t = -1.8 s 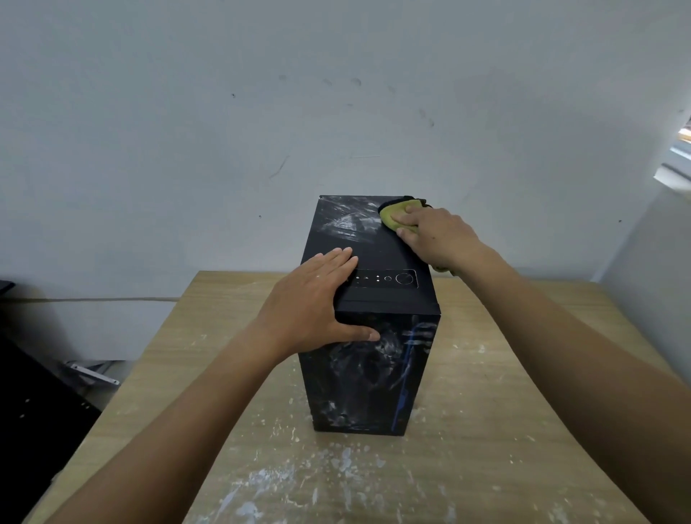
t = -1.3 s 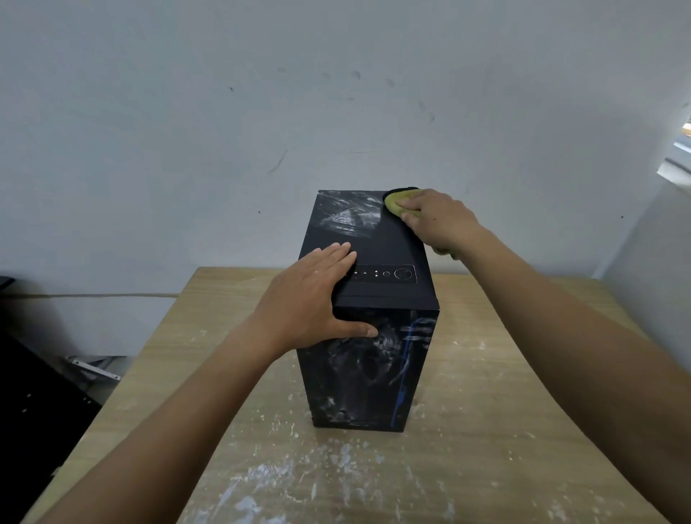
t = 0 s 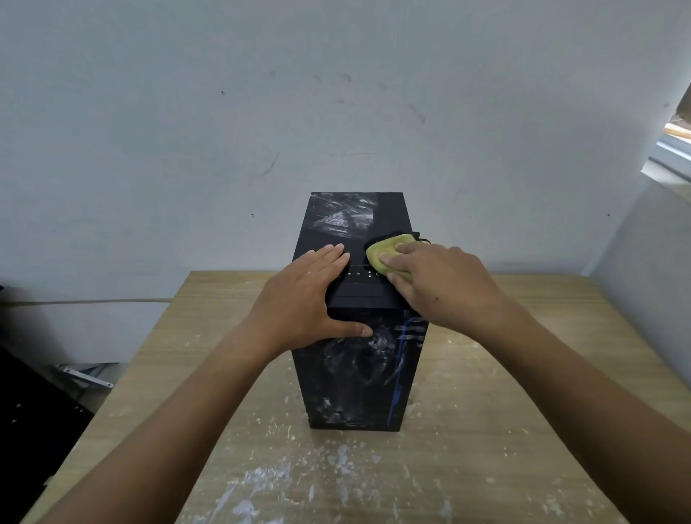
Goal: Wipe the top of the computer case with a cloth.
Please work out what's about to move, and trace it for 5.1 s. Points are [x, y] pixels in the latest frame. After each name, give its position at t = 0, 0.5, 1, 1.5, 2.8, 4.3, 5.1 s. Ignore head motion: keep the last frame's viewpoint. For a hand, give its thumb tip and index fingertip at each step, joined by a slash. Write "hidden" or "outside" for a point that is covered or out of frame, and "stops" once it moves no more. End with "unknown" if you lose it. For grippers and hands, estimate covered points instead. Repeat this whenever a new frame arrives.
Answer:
yellow-green cloth with black trim: [389, 252] [386, 217] [354, 233] [288, 236] [382, 227] [390, 228] [391, 253]
right hand: [388, 267]/[375, 253] [387, 228]/[378, 222] [359, 245]/[347, 239] [296, 239]/[280, 249] [386, 234]/[374, 228] [389, 240]/[379, 230] [392, 268]/[378, 251]

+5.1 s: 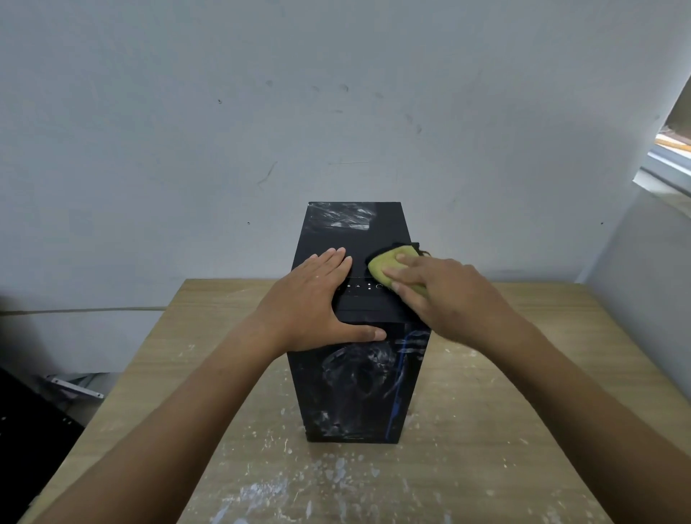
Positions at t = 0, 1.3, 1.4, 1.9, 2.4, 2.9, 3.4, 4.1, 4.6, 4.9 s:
yellow-green cloth with black trim: [391, 265] [373, 245] [371, 244] [371, 202] [373, 202] [361, 240] [358, 198] [357, 233] [349, 212] [345, 198]
right hand: [392, 280]/[377, 263] [374, 258]/[361, 247] [372, 253]/[361, 243] [374, 207]/[375, 213] [381, 211]/[376, 214] [362, 248]/[350, 243] [369, 206]/[367, 207] [355, 246]/[350, 241] [352, 220]/[348, 222] [358, 206]/[353, 208]

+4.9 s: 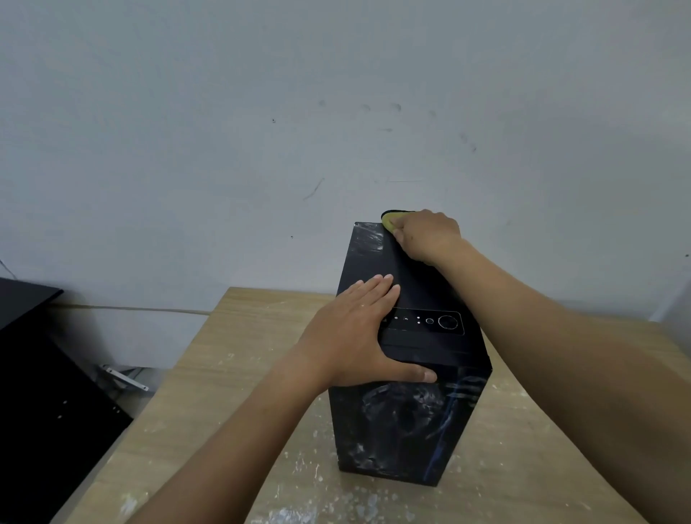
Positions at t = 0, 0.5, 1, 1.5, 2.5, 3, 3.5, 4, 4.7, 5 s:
yellow-green cloth with black trim: [393, 220] [398, 247] [393, 253] [383, 221] [375, 253] [369, 221] [370, 253] [347, 234] [377, 219] [404, 219]
left hand: [435, 373]/[404, 271] [435, 375]/[402, 272] [436, 374]/[403, 272] [436, 374]/[403, 272] [428, 351]/[396, 275] [428, 351]/[393, 276] [433, 354]/[395, 276] [426, 351]/[396, 275] stops
right hand: [406, 229]/[400, 231] [401, 259]/[396, 256] [395, 265]/[387, 261] [396, 231]/[392, 234] [381, 264]/[366, 256] [376, 228]/[376, 228] [377, 265]/[363, 258] [353, 241]/[340, 236] [394, 231]/[392, 229] [426, 235]/[414, 235]

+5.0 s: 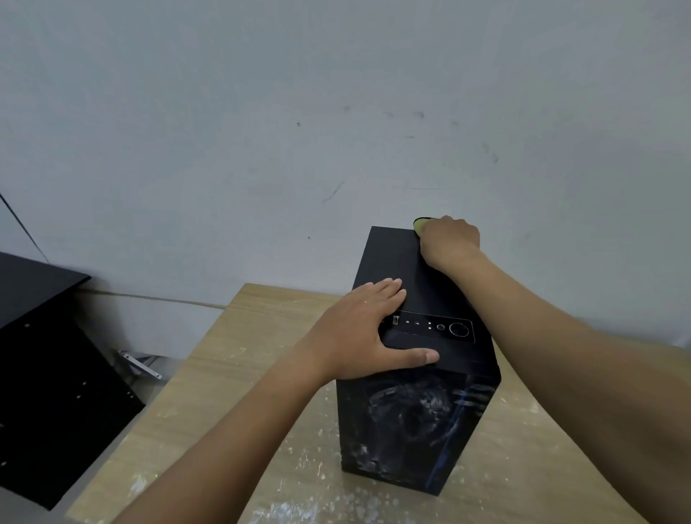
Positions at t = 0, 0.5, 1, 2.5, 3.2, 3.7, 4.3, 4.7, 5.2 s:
yellow-green cloth with black trim: [421, 226] [365, 231] [442, 237] [422, 227] [443, 296] [417, 328] [390, 286] [367, 346] [351, 307]
left hand: [436, 355]/[407, 280] [433, 350]/[410, 277] [427, 313]/[405, 275] [408, 271]/[379, 253] [409, 271]/[380, 258] [405, 273]/[384, 259] [388, 340]/[383, 298] [392, 391]/[378, 304] [386, 381]/[371, 317]
right hand: [442, 242]/[430, 241] [380, 237]/[368, 239] [444, 244]/[439, 244] [438, 239]/[427, 241] [442, 311]/[426, 298] [417, 345]/[399, 321] [388, 301]/[381, 298] [367, 367]/[349, 340] [360, 330]/[351, 322]

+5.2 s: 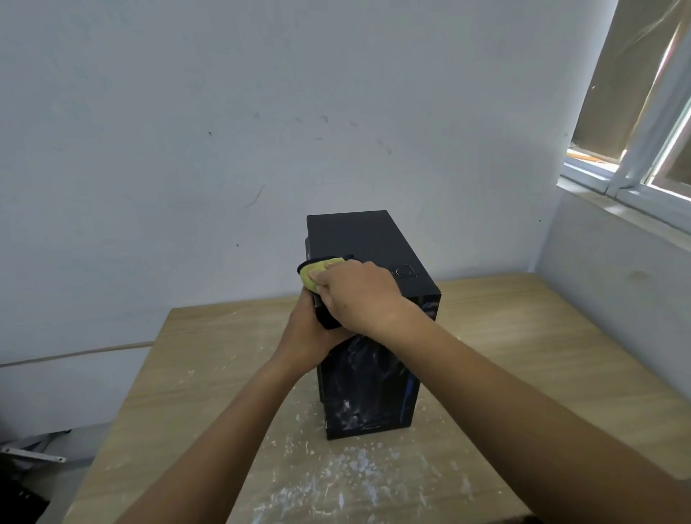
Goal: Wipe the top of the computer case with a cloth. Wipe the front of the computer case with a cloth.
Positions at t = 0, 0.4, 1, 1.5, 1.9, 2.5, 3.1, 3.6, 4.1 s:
yellow-green cloth with black trim: [318, 273] [337, 293] [392, 265] [376, 284] [403, 266] [418, 285] [402, 273] [428, 286] [428, 296]
left hand: [359, 326]/[335, 281] [355, 323]/[347, 293] [367, 324]/[337, 271] [370, 325]/[339, 273] [381, 327]/[343, 272] [383, 326]/[343, 271] [382, 322]/[335, 266] [393, 320]/[349, 271] [397, 326]/[357, 275]
right hand: [332, 288]/[320, 288] [338, 304]/[321, 289] [396, 273]/[384, 273] [381, 297]/[361, 284] [407, 277]/[390, 270] [423, 299]/[403, 282] [405, 284]/[388, 274] [433, 301]/[411, 276] [430, 306]/[414, 279]

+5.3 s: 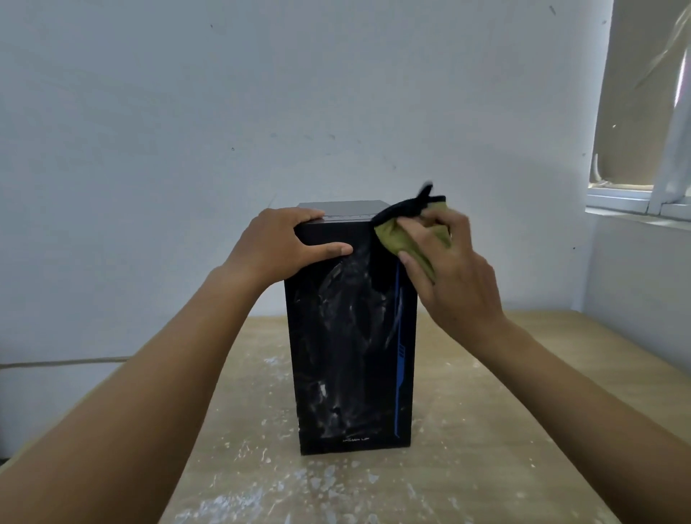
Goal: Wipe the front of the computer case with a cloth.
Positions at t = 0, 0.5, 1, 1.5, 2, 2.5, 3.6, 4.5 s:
yellow-green cloth with black trim: [408, 231] [408, 286] [399, 235] [398, 267] [392, 278] [394, 232] [404, 288] [407, 258]
left hand: [351, 249]/[325, 214] [363, 262]/[343, 209] [358, 257]/[340, 214] [359, 255]/[342, 213] [360, 257]/[343, 210] [366, 261]/[341, 213] [363, 258]/[340, 212] [350, 256]/[334, 218]
right hand: [403, 252]/[403, 221] [399, 308]/[384, 289] [399, 263]/[396, 225] [398, 271]/[403, 252] [389, 274]/[399, 261] [399, 222]/[404, 218] [391, 295]/[403, 273] [403, 257]/[413, 241]

